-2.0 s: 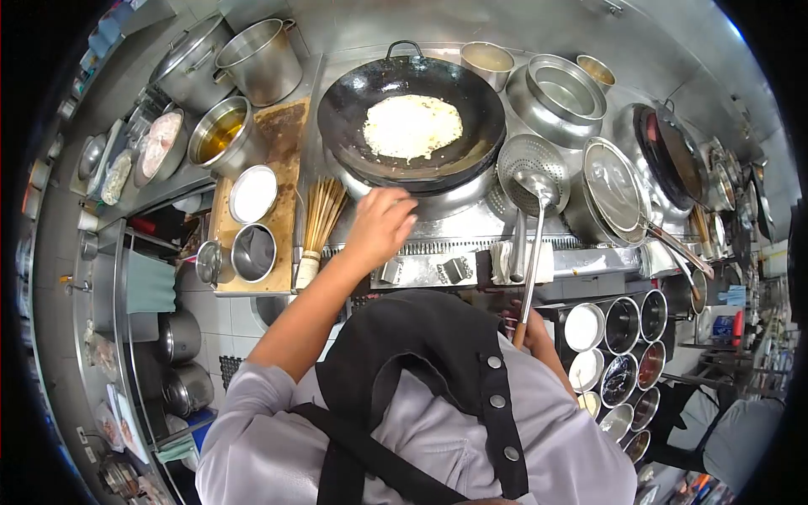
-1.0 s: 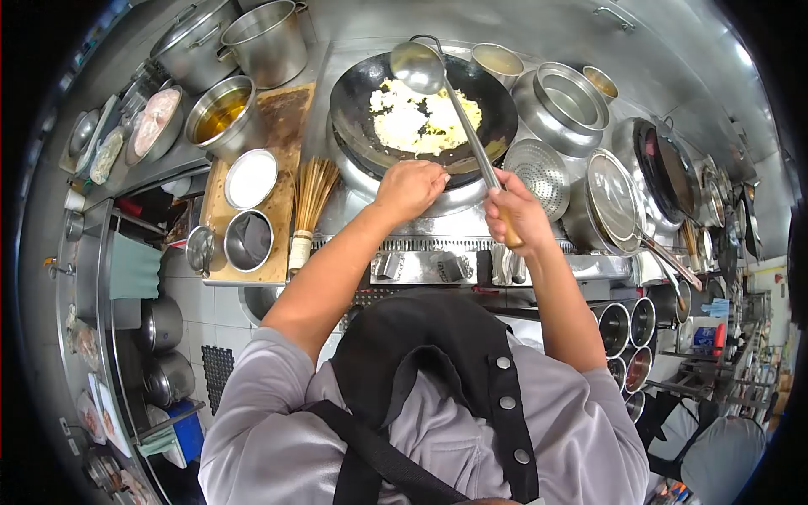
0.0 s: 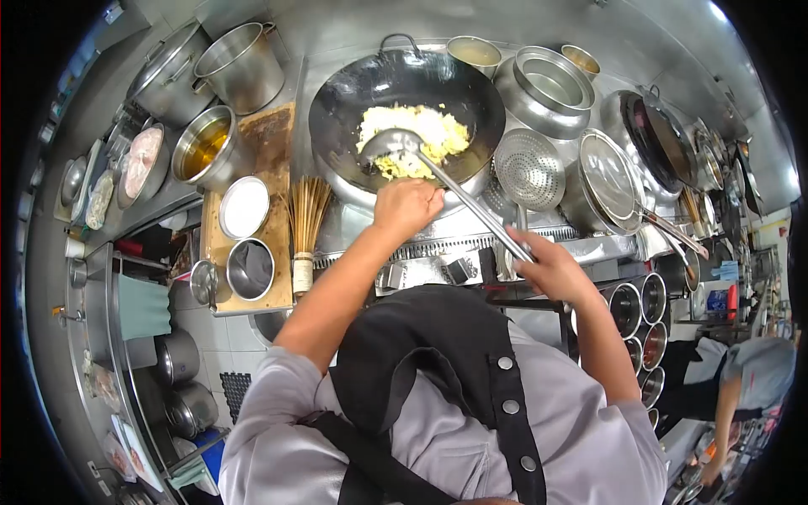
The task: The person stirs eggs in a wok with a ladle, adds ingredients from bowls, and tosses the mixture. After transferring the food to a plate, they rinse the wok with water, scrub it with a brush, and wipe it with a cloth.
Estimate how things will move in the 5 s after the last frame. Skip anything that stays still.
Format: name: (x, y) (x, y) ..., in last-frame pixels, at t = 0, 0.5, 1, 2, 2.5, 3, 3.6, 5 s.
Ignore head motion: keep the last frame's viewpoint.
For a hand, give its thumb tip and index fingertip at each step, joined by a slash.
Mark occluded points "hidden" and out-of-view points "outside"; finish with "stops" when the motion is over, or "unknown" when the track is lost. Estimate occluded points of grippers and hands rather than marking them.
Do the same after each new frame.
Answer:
black wok: (407, 124) (400, 125) (398, 135) (386, 155) (390, 117) (385, 117) (390, 116) (394, 116)
steel ladle with wooden handle: (449, 184) (451, 167) (442, 151) (445, 159) (412, 75) (378, 65) (435, 71) (400, 78)
left hand: (443, 202)/(423, 210) (438, 214)/(417, 221) (434, 231)/(414, 238) (433, 258)/(412, 264) (437, 181)/(419, 188) (435, 182)/(417, 188) (425, 183)/(407, 188) (417, 184)/(405, 185)
right hand: (517, 264)/(511, 230) (508, 255)/(505, 222) (500, 253)/(499, 219) (535, 269)/(515, 212) outside outside outside/(496, 4) outside/(406, 6)

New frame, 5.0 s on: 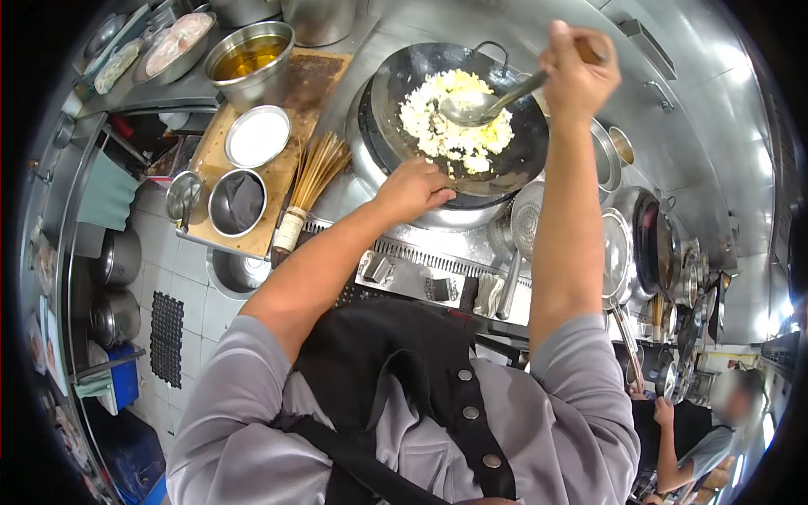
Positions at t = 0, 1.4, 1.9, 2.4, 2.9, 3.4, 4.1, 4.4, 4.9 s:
black wok: (460, 121) (458, 122) (461, 119) (461, 118) (456, 141) (458, 134) (455, 144) (442, 160) (455, 143)
steel ladle with wooden handle: (508, 97) (494, 106) (513, 92) (537, 136) (532, 147) (533, 151) (561, 144) (571, 128) (554, 156)
left hand: (452, 195)/(438, 190) (454, 193)/(434, 190) (451, 192)/(432, 190) (453, 194)/(432, 191) (469, 224)/(447, 225) (457, 225)/(435, 225) (456, 245)/(432, 242) (440, 274)/(416, 271) (450, 239)/(424, 237)
right hand: (548, 30)/(553, 42) (578, 63)/(581, 75) (564, 39)/(569, 52) (611, 86)/(614, 97) (619, 86)/(622, 94) (632, 72)/(628, 87) (641, 53)/(642, 68) (661, 49)/(661, 62) (638, 63)/(639, 80)

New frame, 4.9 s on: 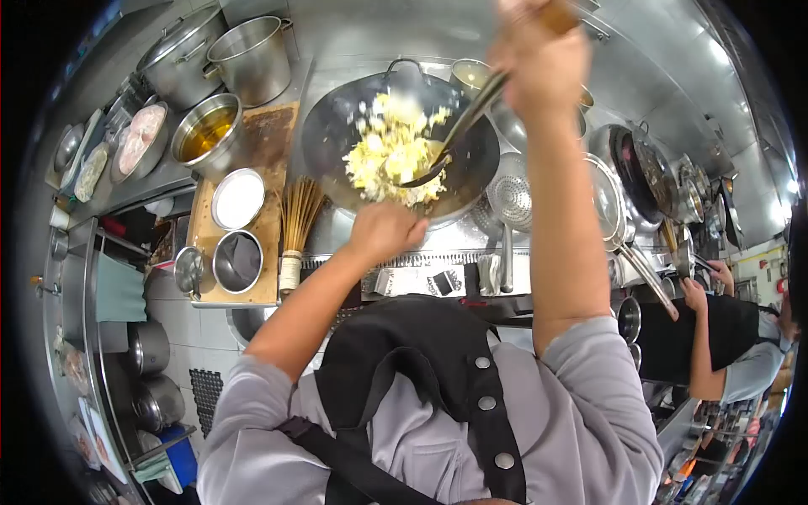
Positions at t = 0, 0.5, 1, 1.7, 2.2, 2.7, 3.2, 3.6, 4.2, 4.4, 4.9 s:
black wok: (400, 146) (396, 143) (394, 175) (394, 153) (393, 176) (396, 147) (393, 140) (393, 140) (389, 167) (393, 130) (395, 121)
steel ladle with wooden handle: (463, 122) (437, 117) (461, 98) (438, 108) (460, 105) (464, 123) (425, 119) (432, 118) (470, 78) (478, 67) (426, 95)
left hand: (425, 233)/(403, 239) (424, 242)/(404, 247) (419, 274)/(399, 279) (421, 248)/(401, 254) (416, 275)/(395, 278) (421, 234)/(401, 238) (426, 222)/(407, 226) (423, 223)/(403, 228) (416, 259)/(394, 259) (417, 212)/(400, 210) (418, 192)/(400, 196)
right hand: (499, 5)/(509, 20) (471, 29)/(481, 37) outside/(499, 3) (464, 29)/(472, 37) (490, 0)/(497, 10) outside/(499, 9) (451, 29)/(460, 37) (450, 32)/(461, 38) outside outside (431, 40)/(441, 44)

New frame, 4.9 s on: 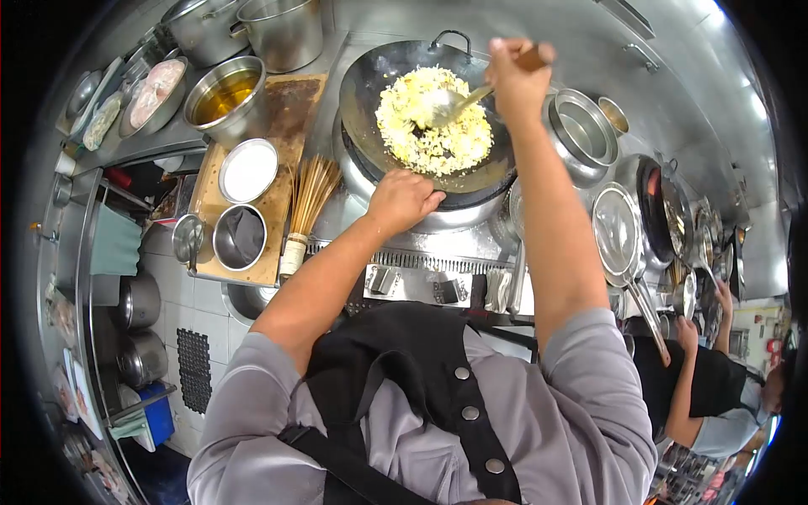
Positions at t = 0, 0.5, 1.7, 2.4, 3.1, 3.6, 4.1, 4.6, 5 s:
steel ladle with wooden handle: (472, 98) (460, 73) (490, 129) (482, 83) (472, 78) (513, 102) (508, 140) (479, 90) (468, 84)
right hand: (489, 39)/(499, 47) (487, 16)/(494, 28) (538, 76)/(540, 88) (504, 21)/(508, 32) (502, 27)/(505, 38) (574, 62)/(574, 69) (580, 85)/(577, 93) (502, 38)/(506, 50) (502, 33)/(507, 43)

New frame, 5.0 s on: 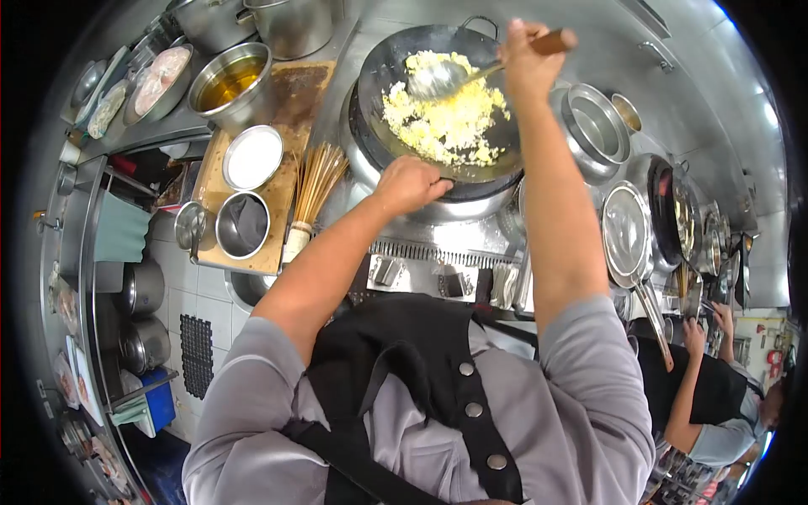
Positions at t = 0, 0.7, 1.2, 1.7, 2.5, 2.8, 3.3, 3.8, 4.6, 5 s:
black wok: (448, 104) (455, 103) (448, 120) (431, 158) (434, 154) (440, 126) (432, 153) (433, 153) (434, 162) (432, 163)
steel ladle with wooden handle: (480, 73) (525, 120) (516, 109) (533, 92) (530, 92) (508, 107) (523, 95) (541, 122) (534, 116) (539, 105)
left hand: (449, 188)/(426, 190) (449, 185)/(430, 185) (461, 217)/(441, 221) (443, 265)/(418, 266) (439, 263)/(415, 263) (451, 234)/(427, 235) (436, 263)/(413, 262) (433, 267)/(406, 268) stops
right hand: (517, 21)/(521, 32) (574, 83)/(573, 82) (620, 54)/(591, 59) (633, 21)/(631, 31) (604, 3)/(606, 13) (561, 18)/(564, 31) (604, 4)/(604, 20) (640, 4)/(642, 22) (628, 6)/(629, 22) outside/(625, 12)

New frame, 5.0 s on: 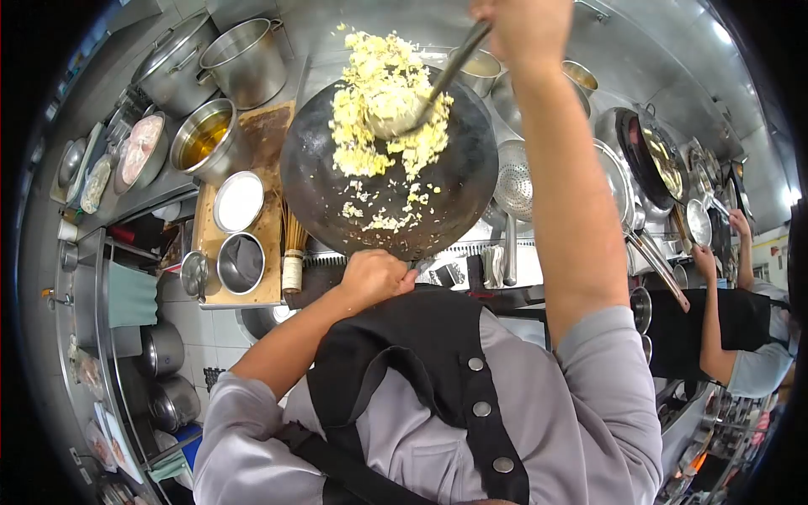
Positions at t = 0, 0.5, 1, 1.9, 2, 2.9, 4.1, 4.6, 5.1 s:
black wok: (389, 167) (385, 144) (390, 113) (393, 112) stops
steel ladle with wooden handle: (442, 83) (477, 32) (417, 80) (465, 111) (455, 108) (418, 71) (440, 87) (434, 78) (435, 92)
left hand: (413, 261)/(392, 267) (410, 234)/(389, 239) (410, 187)/(394, 191) stops
right hand: outside outside (438, 17)/(445, 26) (513, 46)/(520, 56) (502, 45)/(508, 56) (416, 14)/(425, 18) (453, 30)/(460, 41) (469, 17)/(476, 29) (439, 11)/(450, 19)

